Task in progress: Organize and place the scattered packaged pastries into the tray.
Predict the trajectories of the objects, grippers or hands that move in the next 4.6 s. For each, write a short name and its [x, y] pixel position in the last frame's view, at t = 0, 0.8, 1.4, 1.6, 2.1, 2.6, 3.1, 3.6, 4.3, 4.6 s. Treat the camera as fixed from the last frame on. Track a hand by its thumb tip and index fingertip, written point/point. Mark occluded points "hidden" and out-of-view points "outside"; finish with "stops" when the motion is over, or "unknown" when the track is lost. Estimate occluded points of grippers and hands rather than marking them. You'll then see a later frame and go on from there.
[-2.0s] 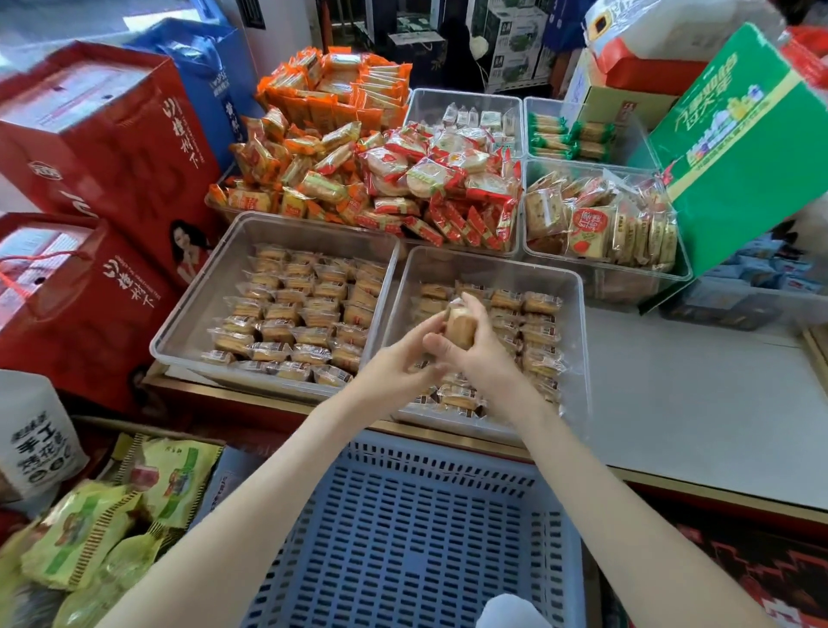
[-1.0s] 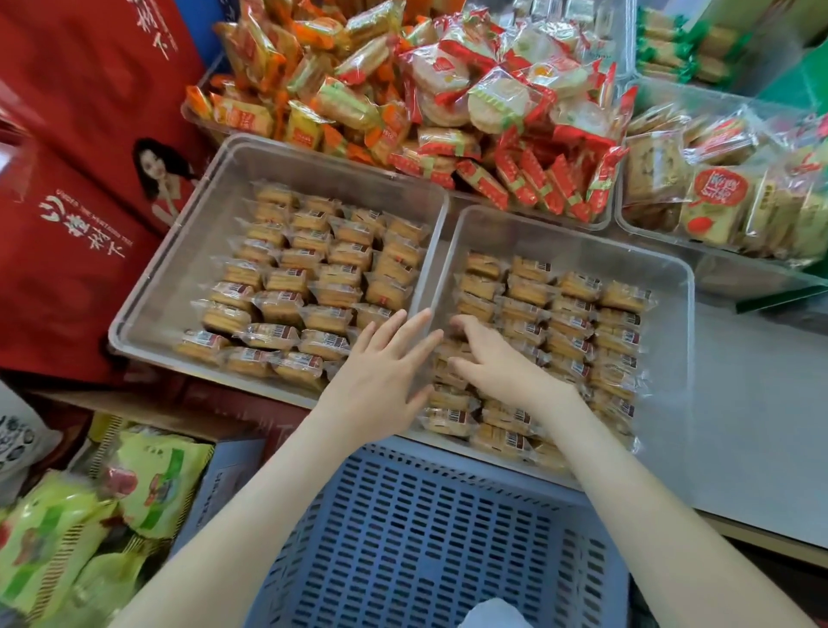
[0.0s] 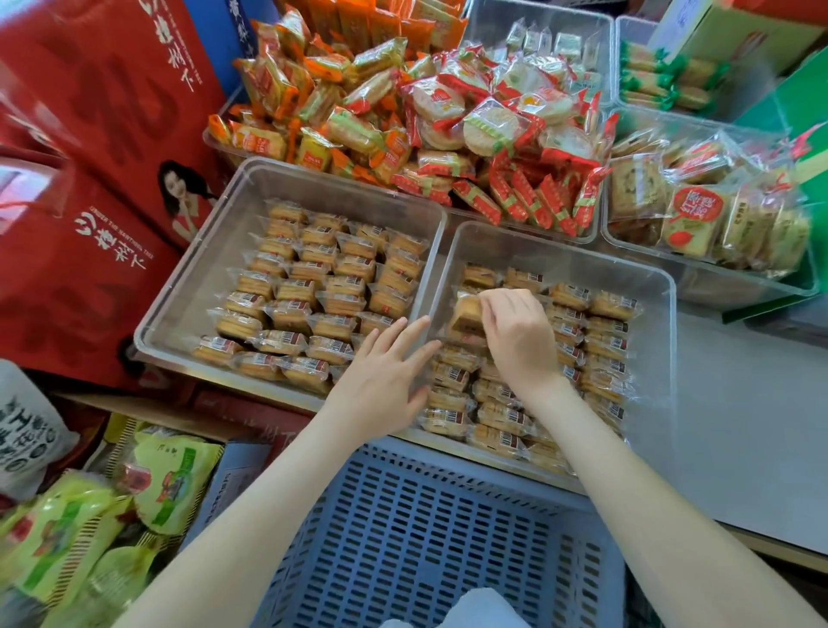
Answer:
clear-wrapped golden pastry packet: [470, 311] [586, 470] [669, 594] [689, 620] outside [665, 591] outside [625, 576] [583, 515] [550, 443]
left hand: [429, 381]/[438, 337] [539, 422]/[548, 422] [551, 482]/[554, 526] [558, 505]/[565, 556] outside [554, 555]/outside outside/[637, 504] [586, 589]/[579, 476] [619, 574]/[585, 467] [548, 493]/[512, 379]
right hand: [486, 303]/[484, 307] [666, 439]/[648, 412] outside/[760, 543] outside/[764, 560] outside outside outside/[718, 580] [677, 571]/[687, 562] [630, 531]/[550, 506] [601, 461]/[572, 421]

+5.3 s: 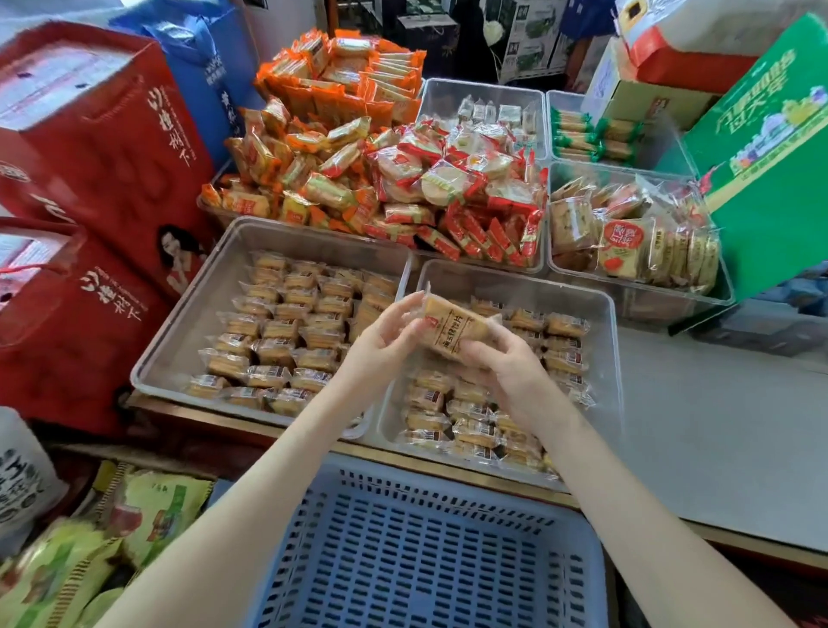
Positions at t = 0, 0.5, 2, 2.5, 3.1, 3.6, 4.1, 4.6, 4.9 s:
clear-wrapped golden pastry packet: [452, 329] [444, 353] hidden hidden hidden hidden hidden hidden hidden
clear-wrapped golden pastry packet: hidden [435, 337] [477, 366] [524, 487] [570, 544] [489, 551] [473, 510] [468, 492] [451, 461]
left hand: [424, 323]/[429, 294] [411, 376]/[409, 321] [441, 352]/[455, 347] [456, 444]/[462, 466] [468, 485]/[480, 520] [604, 605]/[528, 487] [467, 524]/[477, 468] [443, 496]/[467, 453] [437, 463]/[449, 436]
right hand: [460, 342]/[456, 326] [450, 362]/[443, 336] [526, 359]/[524, 364] [607, 447]/[593, 469] [682, 506]/[661, 531] [526, 543]/[498, 554] [550, 491]/[534, 487] [526, 472]/[531, 492] [511, 447]/[511, 416]

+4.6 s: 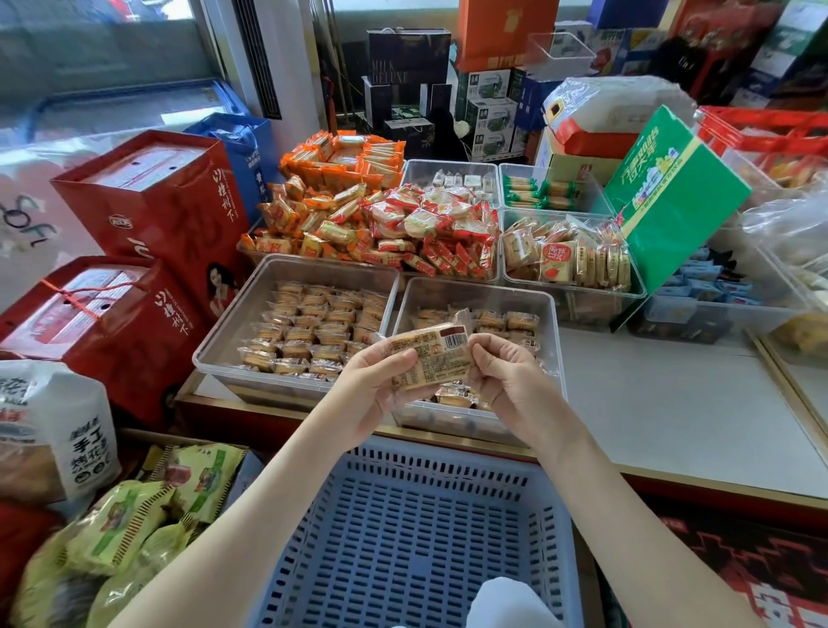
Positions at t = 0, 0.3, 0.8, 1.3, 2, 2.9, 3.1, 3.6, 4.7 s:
clear-wrapped golden pastry packet: [430, 356] [423, 356] [428, 330] [424, 320] [421, 332] stops
clear-wrapped golden pastry packet: hidden hidden hidden hidden [419, 316] [437, 294] [440, 317] [459, 337] [475, 338]
left hand: [414, 355]/[430, 344] [412, 351]/[422, 347] [411, 333]/[423, 317] [397, 344]/[392, 308] [402, 337]/[399, 303] [410, 299]/[428, 300] [410, 313]/[421, 317] [410, 324]/[415, 342] [441, 331]/[440, 317]
right hand: [466, 351]/[464, 347] [461, 349]/[458, 327] [403, 349]/[429, 312] [426, 332]/[423, 313] [426, 325]/[427, 323] [470, 290]/[469, 293] [472, 319]/[468, 327] [503, 318]/[489, 337] [504, 309]/[497, 327]

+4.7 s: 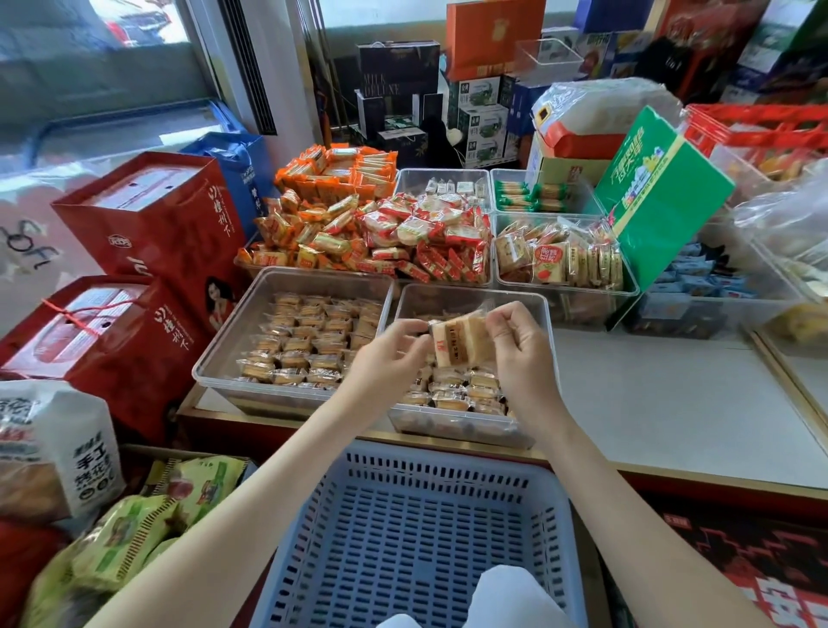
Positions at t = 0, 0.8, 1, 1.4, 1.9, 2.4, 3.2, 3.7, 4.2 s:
clear-wrapped golden pastry packet: [462, 341] [433, 334] [432, 334] [426, 345] [424, 337] [426, 326] [419, 323] [418, 331] [418, 331]
clear-wrapped golden pastry packet: [428, 321] [428, 321] [428, 321] [428, 321] [428, 321] [428, 321] [425, 321] [423, 321] [427, 296]
left hand: [430, 336]/[429, 322] [427, 339]/[429, 336] [414, 337]/[423, 335] [402, 345]/[419, 341] [400, 340]/[415, 336] [414, 332]/[411, 325] [404, 334]/[393, 301] [403, 339]/[398, 305] [405, 332]/[398, 310]
right hand: [490, 311]/[484, 329] [463, 357]/[449, 355] [469, 332]/[466, 322] [463, 342]/[459, 334] [455, 344]/[455, 331] [446, 341]/[455, 312] [424, 330]/[417, 311] [428, 321]/[425, 304] [433, 296]/[439, 285]

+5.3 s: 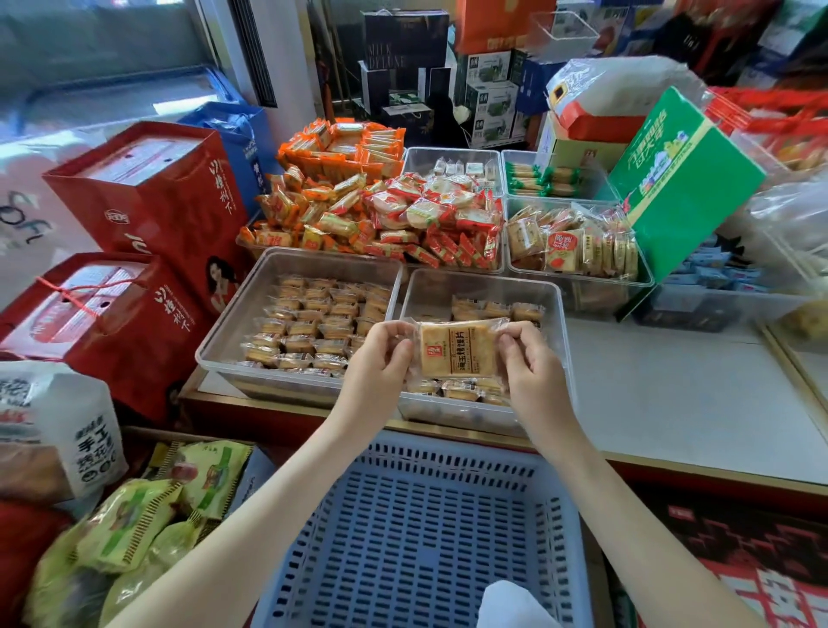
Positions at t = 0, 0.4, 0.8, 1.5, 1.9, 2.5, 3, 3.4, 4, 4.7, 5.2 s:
clear-wrapped golden pastry packet: [458, 350] [455, 364] [457, 375] [455, 364] [421, 362] [425, 359] [429, 355] [426, 346] [415, 313] [433, 295] [435, 310]
left hand: [405, 338]/[419, 331] [399, 348]/[413, 344] [409, 351]/[411, 368] [418, 349]/[411, 329] [432, 362]/[422, 350] [398, 355]/[414, 336] [387, 334]/[384, 349] [379, 333]/[382, 346] [387, 311]/[388, 320] [416, 323]/[413, 297] [420, 321]/[422, 287]
right hand: [502, 338]/[487, 343] [498, 342]/[486, 359] [500, 336]/[486, 362] [485, 325]/[477, 353] [447, 339]/[430, 317] [453, 353]/[450, 342] [462, 349]/[459, 340] [461, 336]/[462, 327] [426, 321]/[427, 295] [440, 305]/[429, 284] [466, 298]/[458, 288]

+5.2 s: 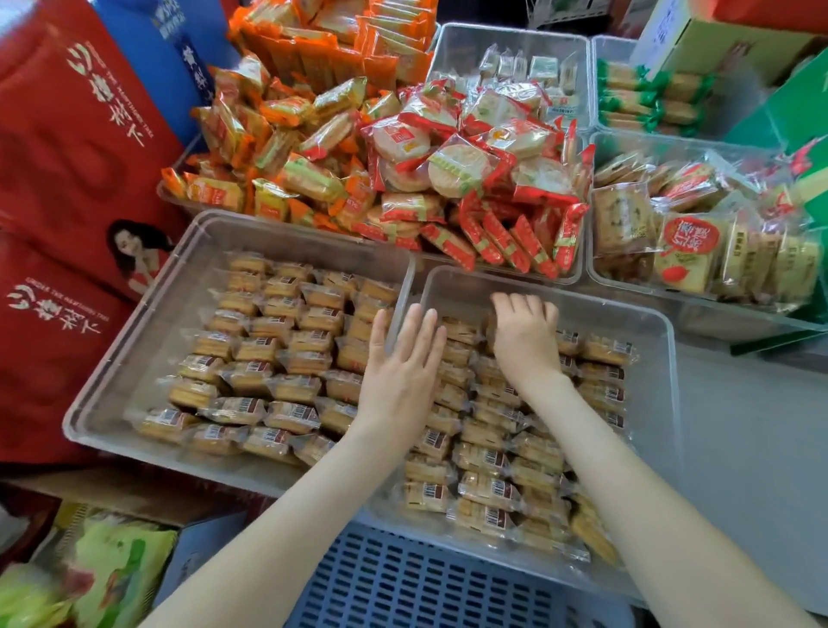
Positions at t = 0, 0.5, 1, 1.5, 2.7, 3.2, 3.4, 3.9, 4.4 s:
clear-wrapped golden pastry packet: [497, 331] [503, 324] [540, 372] [538, 593] outside outside outside outside outside
left hand: [435, 367]/[443, 312] [475, 361]/[462, 312] [496, 356]/[502, 354] [456, 534]/[441, 572] outside outside outside outside outside
right hand: [512, 320]/[500, 297] [531, 331]/[522, 326] [604, 351]/[586, 329] [642, 537]/[612, 545] outside outside outside outside outside

